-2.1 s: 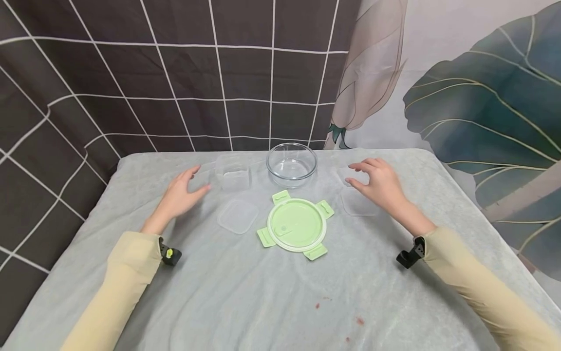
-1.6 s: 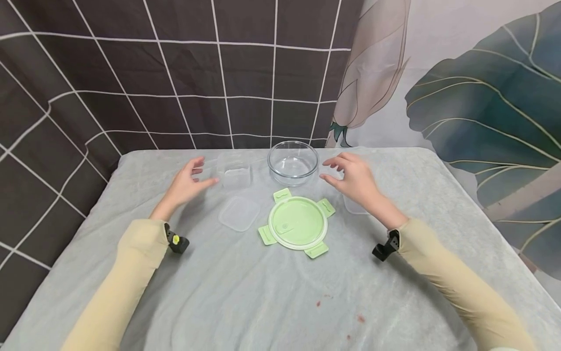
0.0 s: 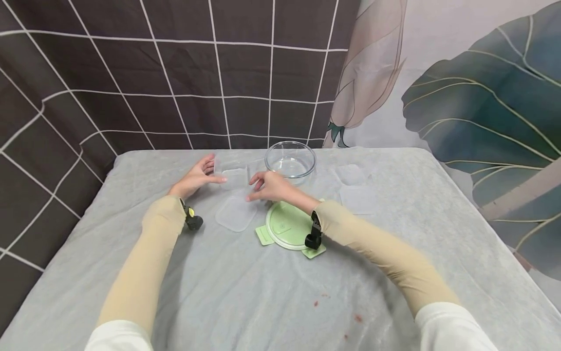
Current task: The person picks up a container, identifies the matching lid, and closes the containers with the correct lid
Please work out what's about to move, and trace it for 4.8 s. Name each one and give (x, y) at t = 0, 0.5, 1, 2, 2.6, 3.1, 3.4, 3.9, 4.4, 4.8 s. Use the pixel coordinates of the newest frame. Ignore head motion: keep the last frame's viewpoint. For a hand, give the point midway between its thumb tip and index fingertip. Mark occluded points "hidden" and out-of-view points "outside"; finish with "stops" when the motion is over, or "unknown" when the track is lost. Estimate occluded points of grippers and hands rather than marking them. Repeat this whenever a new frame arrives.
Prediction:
clear square plastic lid: (236, 214) (236, 214) (235, 214) (241, 212) (243, 187) (242, 167) (240, 157) (232, 157) (230, 160) (230, 162)
left hand: (220, 166) (225, 168) (230, 169) (229, 171) (227, 170) (229, 171) stops
right hand: (250, 193) (246, 203) (246, 207) (253, 201) (256, 176) (256, 154) (251, 145) (243, 141) (240, 151) (238, 156)

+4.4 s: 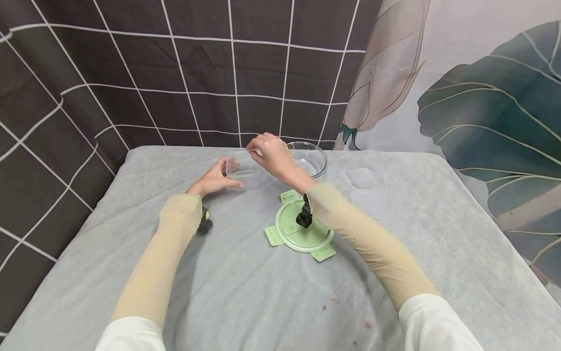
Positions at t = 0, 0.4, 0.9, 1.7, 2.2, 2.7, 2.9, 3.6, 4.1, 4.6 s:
right hand: (253, 150) (250, 156) (247, 166) (246, 168) (232, 159) (231, 165) stops

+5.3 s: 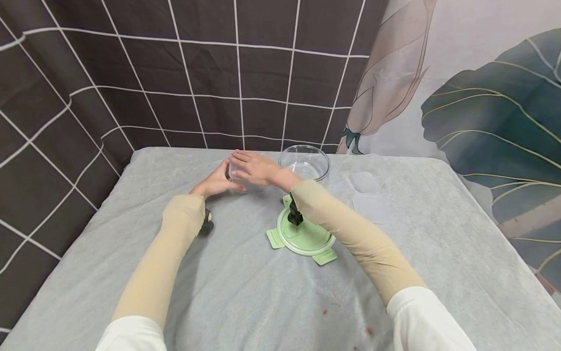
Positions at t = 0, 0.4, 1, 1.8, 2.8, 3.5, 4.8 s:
left hand: (243, 171) (243, 170) (242, 171) (243, 171) (243, 170) (244, 173) (239, 193)

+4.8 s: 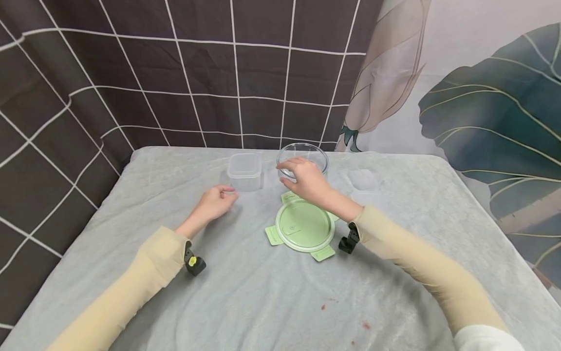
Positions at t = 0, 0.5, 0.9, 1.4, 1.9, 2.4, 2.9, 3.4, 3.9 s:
round green lid with four flaps: (305, 225) (305, 225) (305, 225) (305, 225) (305, 225) (306, 226) (308, 228) (307, 220) (307, 203)
left hand: (238, 191) (259, 207) (267, 218) (273, 228) (275, 232) (277, 233) (279, 234) (277, 228) (277, 212)
right hand: (282, 173) (316, 183) (335, 195) (337, 205) (337, 208) (338, 208) (340, 210) (346, 199) (349, 186)

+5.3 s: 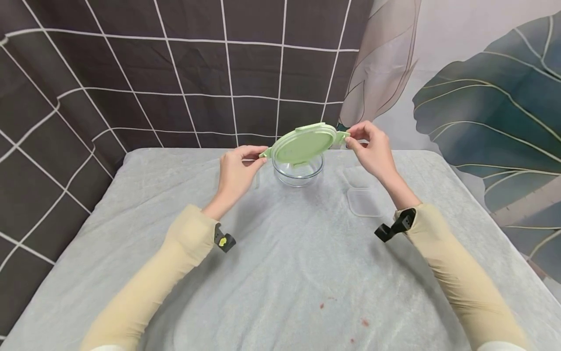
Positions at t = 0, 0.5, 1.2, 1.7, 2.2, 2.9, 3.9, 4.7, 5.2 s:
round green lid with four flaps: (303, 145) (304, 139) (298, 145) (298, 152) (297, 157) stops
left hand: (269, 152) (268, 148) (272, 158) (276, 166) (276, 172) (276, 173) (273, 171) (277, 168) (280, 166)
right hand: (352, 135) (346, 128) (335, 138) (331, 141) (326, 149) (327, 151) (327, 151) (327, 158) (324, 158)

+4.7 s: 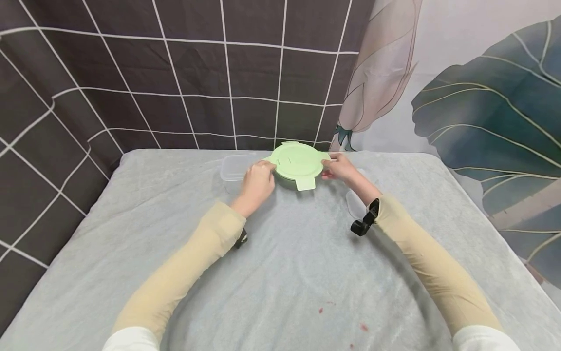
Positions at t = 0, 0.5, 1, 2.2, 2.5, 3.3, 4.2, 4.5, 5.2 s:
round green lid with four flaps: (297, 161) (296, 161) (297, 161) (300, 182) stops
round glass bowl: (295, 176) (295, 176) (296, 176) (298, 197) stops
left hand: (276, 170) (279, 168) (283, 171) (285, 193) (275, 193) (274, 187) (271, 177) (290, 176) (307, 186)
right hand: (326, 160) (323, 160) (320, 162) (326, 187) (332, 188) (334, 186) (333, 181) (326, 167) (307, 156)

